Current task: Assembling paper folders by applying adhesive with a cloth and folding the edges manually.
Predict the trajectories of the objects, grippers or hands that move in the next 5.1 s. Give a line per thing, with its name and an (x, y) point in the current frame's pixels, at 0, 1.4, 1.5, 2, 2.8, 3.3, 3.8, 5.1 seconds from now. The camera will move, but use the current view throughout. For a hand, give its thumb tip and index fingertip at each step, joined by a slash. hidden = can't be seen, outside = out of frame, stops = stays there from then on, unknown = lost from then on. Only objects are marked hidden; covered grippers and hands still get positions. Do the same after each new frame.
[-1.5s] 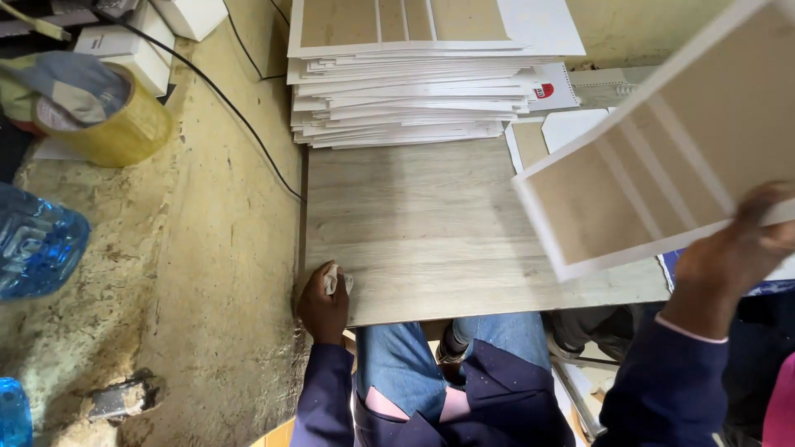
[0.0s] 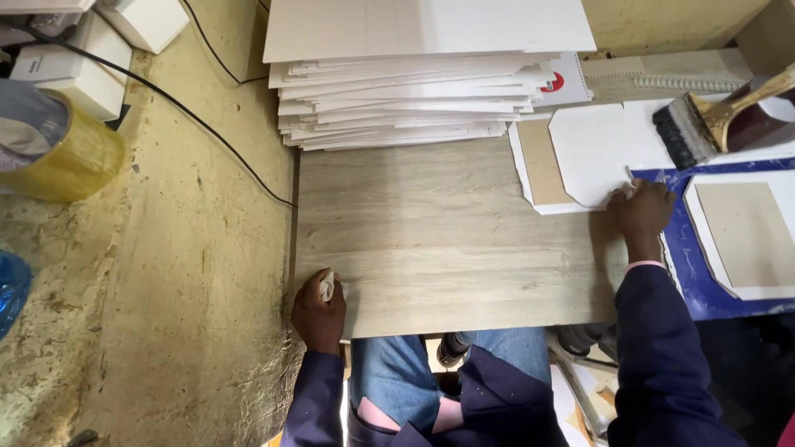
small white folder cover with clipped corners and brown panels: (578, 158) (570, 164) (569, 166) (572, 274) (517, 363) (448, 335) (435, 280) (432, 277)
crumpled off-white cloth: (327, 287) (380, 165) stops
left hand: (335, 278)/(330, 270) (468, 250)/(468, 243) (463, 266)/(466, 259) (446, 349)/(456, 351) (425, 319)/(431, 302) (345, 292)/(334, 262) (354, 229)/(350, 223) (414, 244)/(413, 228)
right hand: (620, 191)/(634, 186) (600, 170)/(613, 169) (601, 172)/(606, 174) (603, 269)/(604, 255) (543, 281)/(516, 273) (548, 260)/(536, 261) (513, 220)/(510, 210) (424, 246)/(443, 216)

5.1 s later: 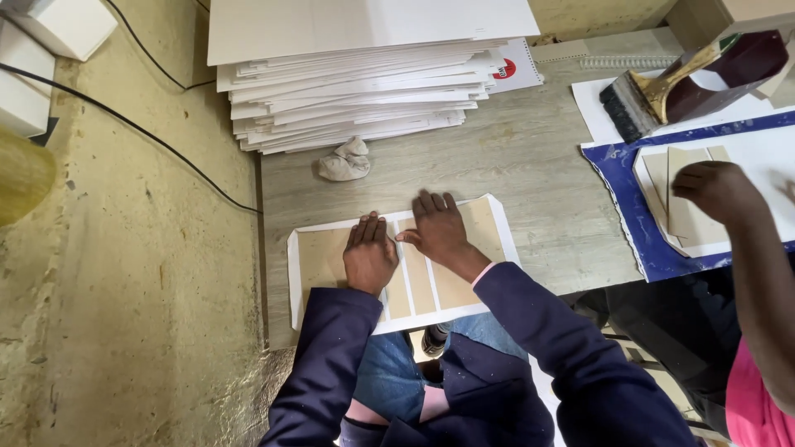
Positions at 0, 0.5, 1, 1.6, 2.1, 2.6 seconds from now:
crumpled off-white cloth: (345, 163) (345, 163) (345, 163) (345, 163) (360, 188) (375, 212)
left hand: (387, 236)/(384, 220) (380, 234)/(367, 217) (362, 235)/(349, 216) (341, 235)/(338, 227) (339, 239)/(340, 224) (340, 242)/(340, 227)
right hand: (398, 236)/(414, 205) (403, 235)/(416, 216) (413, 232)/(432, 217) (424, 207)/(444, 207) (393, 221)/(398, 218) (384, 228)/(375, 231)

